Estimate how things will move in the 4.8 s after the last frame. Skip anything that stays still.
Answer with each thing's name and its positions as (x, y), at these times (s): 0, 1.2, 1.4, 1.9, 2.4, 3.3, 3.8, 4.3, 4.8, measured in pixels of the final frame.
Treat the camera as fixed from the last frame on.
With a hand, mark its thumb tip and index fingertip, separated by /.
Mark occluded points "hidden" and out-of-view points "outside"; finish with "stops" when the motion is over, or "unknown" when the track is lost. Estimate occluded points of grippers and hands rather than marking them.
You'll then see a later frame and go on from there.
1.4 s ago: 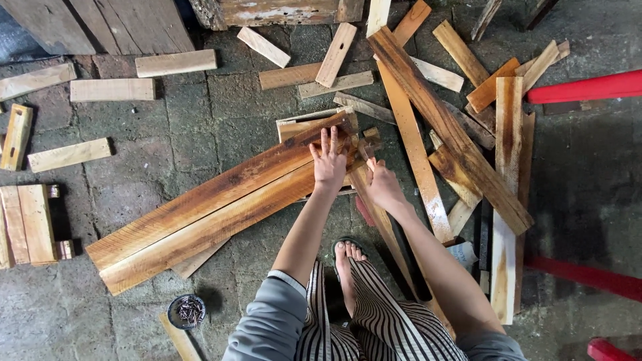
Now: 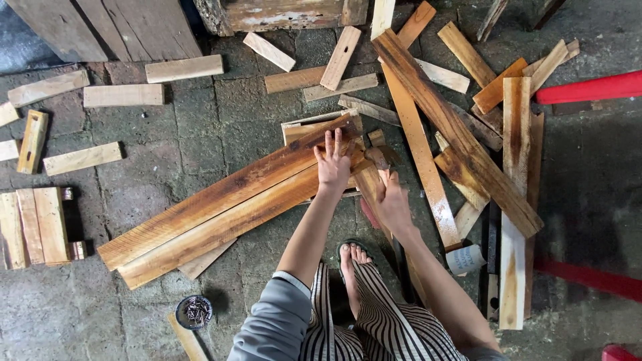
left hand: (342, 167)/(353, 143) (344, 166)/(355, 155) (342, 166)/(355, 154) (340, 167)/(350, 158) (341, 165)/(353, 154) stops
right hand: (380, 187)/(383, 188) (374, 175)/(379, 177) (376, 175)/(381, 178) (377, 175)/(381, 177) (377, 181)/(381, 182) (371, 182)/(377, 183) (373, 179)/(373, 186) (362, 204)/(375, 192) (368, 191)/(373, 188)

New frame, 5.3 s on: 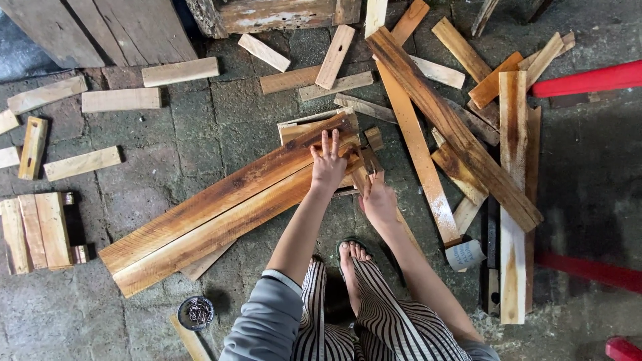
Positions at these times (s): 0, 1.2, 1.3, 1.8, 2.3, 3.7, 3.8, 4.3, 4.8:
claw hammer with black grip: (380, 200) (382, 202) (380, 201) (383, 202) (385, 202) (387, 203) (388, 204) (394, 201) (386, 205)
right hand: (362, 190)/(371, 184) (360, 195)/(370, 189) (361, 190)/(367, 186) (357, 191)/(367, 189) (368, 186)/(368, 197) (371, 186)/(379, 183) (371, 188)/(378, 186) (376, 185)/(382, 185) (367, 198)/(370, 198)

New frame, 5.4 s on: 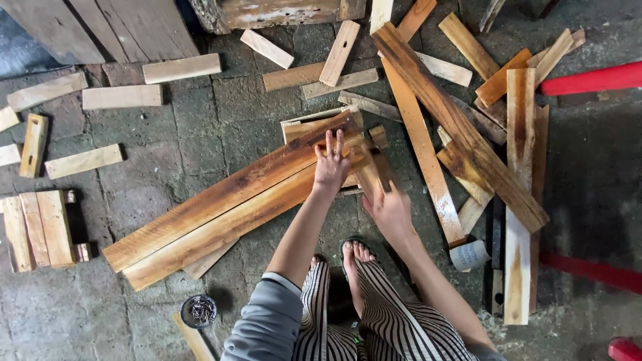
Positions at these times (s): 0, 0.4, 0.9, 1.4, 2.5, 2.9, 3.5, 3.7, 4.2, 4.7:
left hand: (346, 165)/(352, 155) (346, 163)/(351, 152) (346, 166)/(352, 154) (353, 170)/(353, 144) (359, 165)/(350, 134) (357, 167)/(350, 135) (297, 209)/(295, 182) (281, 202)/(291, 182) (280, 202)/(291, 183) (328, 193)/(318, 159)
right hand: (362, 195)/(373, 173) (368, 194)/(379, 186) (376, 192)/(381, 195) (370, 188)/(376, 192) (378, 188)/(382, 193) (379, 187)/(380, 189) stops

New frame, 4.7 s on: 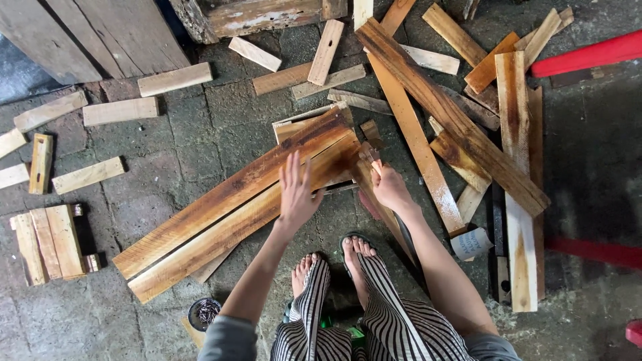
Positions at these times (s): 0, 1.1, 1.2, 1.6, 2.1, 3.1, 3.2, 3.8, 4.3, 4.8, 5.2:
claw hammer with black grip: (392, 197) (392, 195) (391, 194) (391, 193) (396, 193) (389, 182) (390, 180) (391, 181) (391, 183) (396, 184) (391, 185)
left hand: (321, 189)/(310, 156) (349, 171)/(329, 136) (350, 171)/(330, 136) (347, 167)/(328, 135) (339, 163)/(330, 132) (340, 163)/(330, 134) (338, 160)/(335, 140) (336, 166)/(343, 147) stops
right hand: (371, 176)/(374, 181) (370, 175)/(374, 182) (368, 174)/(374, 181) (369, 176)/(373, 184) (375, 179)/(378, 185) (362, 155)/(369, 160) (364, 154)/(369, 160) (365, 154)/(370, 160) (366, 153)/(372, 159) (375, 150)/(378, 158) (367, 152)/(372, 157)

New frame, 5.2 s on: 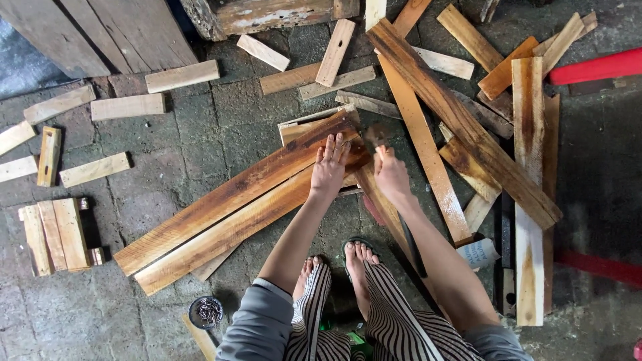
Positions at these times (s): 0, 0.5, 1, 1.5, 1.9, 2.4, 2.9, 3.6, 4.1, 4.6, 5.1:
claw hammer with black grip: (395, 192) (392, 202) (380, 203) (383, 206) (385, 206) (387, 209) (393, 214) (395, 214) (394, 216) (391, 210) (391, 216)
right hand: (372, 157)/(377, 162) (370, 184)/(374, 183) (360, 199)/(368, 189) (363, 185)/(367, 184) (369, 177)/(373, 183) (372, 173)/(372, 191) (375, 175)/(379, 191) (375, 171)/(379, 187) (378, 177)/(378, 191) (376, 168)/(375, 185) (378, 183)/(380, 200)

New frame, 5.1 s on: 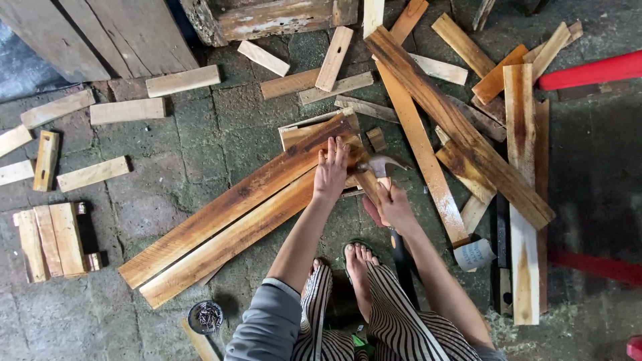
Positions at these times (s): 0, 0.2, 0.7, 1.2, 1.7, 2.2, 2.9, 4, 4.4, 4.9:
claw hammer with black grip: (392, 218) (390, 207) (394, 209) (398, 215) (387, 206) (393, 210) (390, 203) (394, 205) (402, 202) (394, 206)
right hand: (379, 185)/(380, 201) (373, 171)/(374, 186) (376, 172)/(378, 188) (377, 183)/(381, 199) (371, 184)/(375, 180) (371, 189)/(377, 193) (376, 179)/(379, 174) (380, 166)/(378, 179) (381, 161)/(380, 173) (375, 171)/(377, 185)

